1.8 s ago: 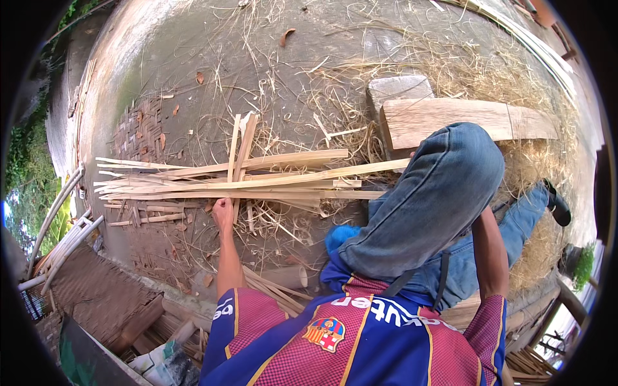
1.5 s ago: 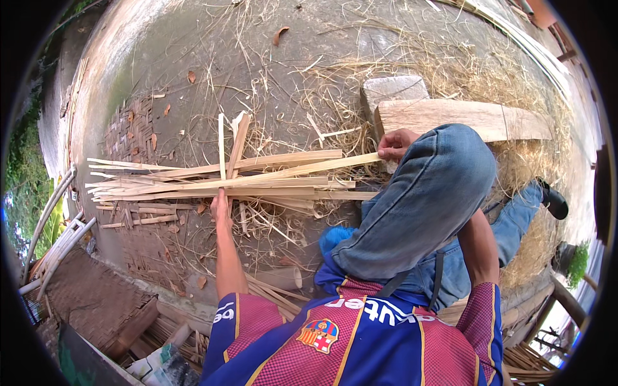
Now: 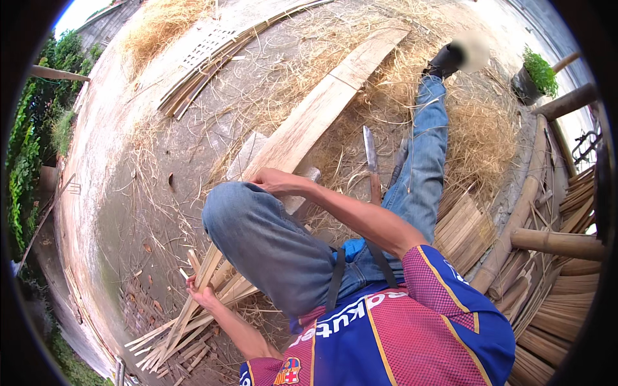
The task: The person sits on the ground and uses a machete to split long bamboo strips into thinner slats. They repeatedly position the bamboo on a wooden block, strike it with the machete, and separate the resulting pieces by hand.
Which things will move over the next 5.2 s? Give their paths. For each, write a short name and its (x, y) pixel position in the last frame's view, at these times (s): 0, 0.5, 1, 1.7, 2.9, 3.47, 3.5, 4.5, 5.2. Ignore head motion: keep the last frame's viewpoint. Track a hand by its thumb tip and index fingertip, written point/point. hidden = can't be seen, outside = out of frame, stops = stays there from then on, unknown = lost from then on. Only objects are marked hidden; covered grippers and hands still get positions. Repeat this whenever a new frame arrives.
bundle of long bamboo strips: (206, 273) (138, 272) (161, 245) (178, 227) (176, 232) (191, 206) (190, 206) (129, 227) (234, 231)
left hand: (184, 287)/(185, 285) (129, 271)/(127, 275) (170, 253)/(169, 251) (170, 241)/(175, 236) (166, 243)/(163, 244) (199, 220)/(198, 221) (198, 220)/(197, 221) (121, 222)/(113, 224) (208, 235)/(217, 227)
right hand: (245, 186)/(250, 194) (304, 225)/(313, 226) (267, 242)/(274, 240) (379, 136)/(384, 137) (377, 131)/(380, 127) (335, 207)/(337, 197) (335, 205)/(338, 197) (362, 131)/(380, 126) (375, 51)/(376, 43)

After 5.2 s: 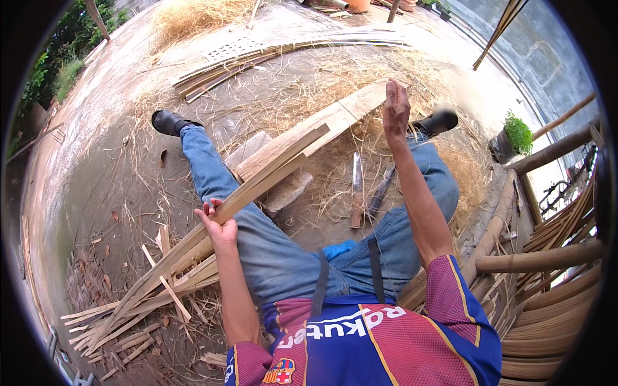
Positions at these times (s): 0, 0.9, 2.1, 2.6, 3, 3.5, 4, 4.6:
bundle of long bamboo strips: (220, 214) (217, 230) (213, 236) (221, 241) (212, 243) (214, 247) (211, 244) (210, 242)
left hand: (193, 210)/(205, 205) (197, 221)/(203, 217) (230, 227)/(218, 214) (234, 242)/(235, 237) (226, 232)/(233, 226) (235, 244)/(240, 238) (233, 245)/(237, 240) (227, 245)/(228, 238)
right hand: (389, 85)/(390, 82) (298, 110)/(275, 138) (279, 166)/(289, 176) (289, 169)/(297, 181) (296, 173)/(300, 185) (296, 186)/(292, 178) (272, 185)/(271, 185) (275, 199)/(272, 192)

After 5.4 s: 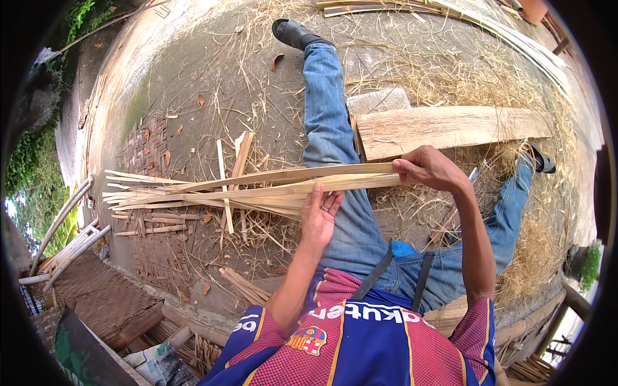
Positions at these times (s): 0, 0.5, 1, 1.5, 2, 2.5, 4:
left hand: (316, 187)/(324, 184) (320, 188)/(324, 183) (312, 190)/(323, 186) (324, 195)/(329, 180) (330, 196)/(337, 192) (323, 193)/(335, 185) (223, 205)/(252, 178)
right hand: (395, 164)/(406, 177) (394, 163)/(406, 176) (396, 163)/(403, 176) (395, 176)/(397, 171) (394, 176)/(395, 170) (398, 189)/(400, 176) (371, 175)/(366, 168)

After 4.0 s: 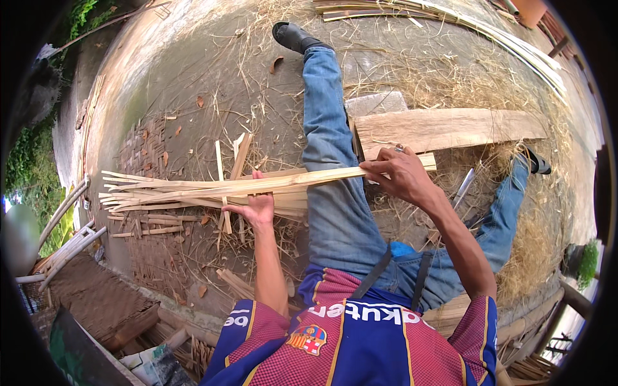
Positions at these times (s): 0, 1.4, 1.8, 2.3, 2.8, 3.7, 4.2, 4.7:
bundle of long bamboo strips: (285, 181) (323, 184) (338, 183) (332, 182) (332, 182) (334, 180) (334, 181) (342, 182)
left hand: (222, 205)/(251, 180) (263, 181)/(279, 184) (272, 182)/(287, 186) (268, 185)/(286, 189) (270, 183)/(286, 189) (270, 182)/(286, 189) stops
right hand: (370, 175)/(365, 169) (409, 170)/(406, 156) (418, 165)/(418, 155) (382, 191)/(384, 187) (357, 198)/(359, 202) (366, 187)/(367, 189) (364, 188)/(364, 189) (371, 181)/(369, 178)

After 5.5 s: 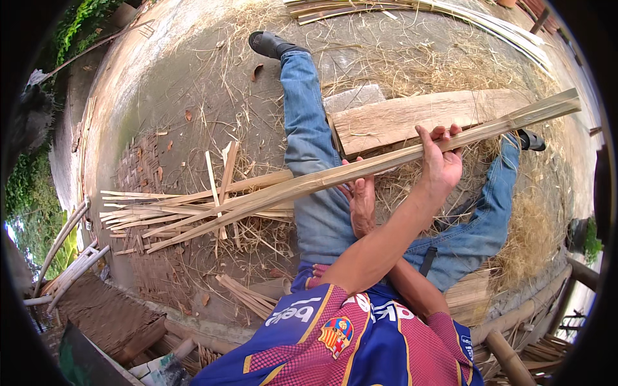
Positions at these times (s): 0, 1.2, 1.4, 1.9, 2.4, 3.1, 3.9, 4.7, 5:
bundle of long bamboo strips: (377, 164) (380, 161) (385, 160) (391, 160) (402, 125) (394, 140) (400, 147) (391, 161) (389, 164)
left hand: (414, 128)/(436, 132) (334, 188)/(332, 177) (333, 186)/(331, 176) (334, 182)/(328, 175) (343, 158)/(338, 143) (337, 176)/(338, 157) (332, 186)/(336, 167) (330, 197)/(336, 179) (331, 198)/(340, 179)
right hand: (373, 171)/(362, 162) (426, 143)/(408, 144) (424, 141)/(406, 144) (419, 141)/(402, 145) (427, 144)/(399, 138) (425, 151)/(398, 142) (426, 147)/(400, 143) (425, 151)/(395, 148) (430, 151)/(401, 148)

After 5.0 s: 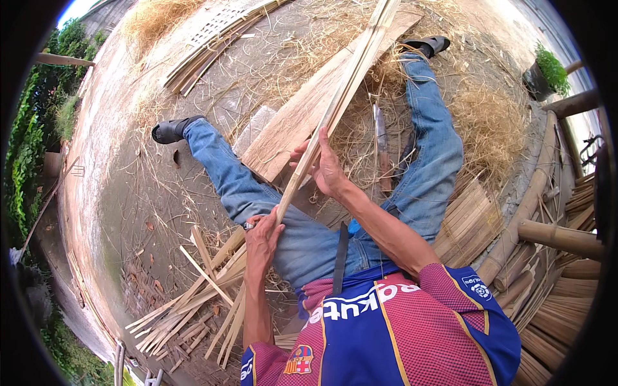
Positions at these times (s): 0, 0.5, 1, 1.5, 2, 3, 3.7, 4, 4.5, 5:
bundle of long bamboo strips: (303, 166) (292, 164) (317, 161) (341, 110) (333, 88) (306, 167) (309, 162) (307, 163) (307, 159) (318, 133)
left hand: (281, 226)/(276, 207) (293, 175)/(285, 157) (319, 76)/(308, 78) (310, 245)/(291, 228) (338, 139)/(329, 144) (265, 274)/(276, 276) (282, 268)/(292, 264) (287, 273)/(293, 264) (276, 267)/(290, 264) (285, 269)/(297, 273)
right hand: (328, 129)/(304, 146) (348, 87)/(317, 96) (309, 146)/(305, 164) (353, 50)/(348, 65) (368, 37)/(354, 45) (302, 175)/(310, 179) (303, 168)/(314, 178) (302, 169)/(320, 176) (300, 171)/(316, 179) (323, 142)/(320, 150)

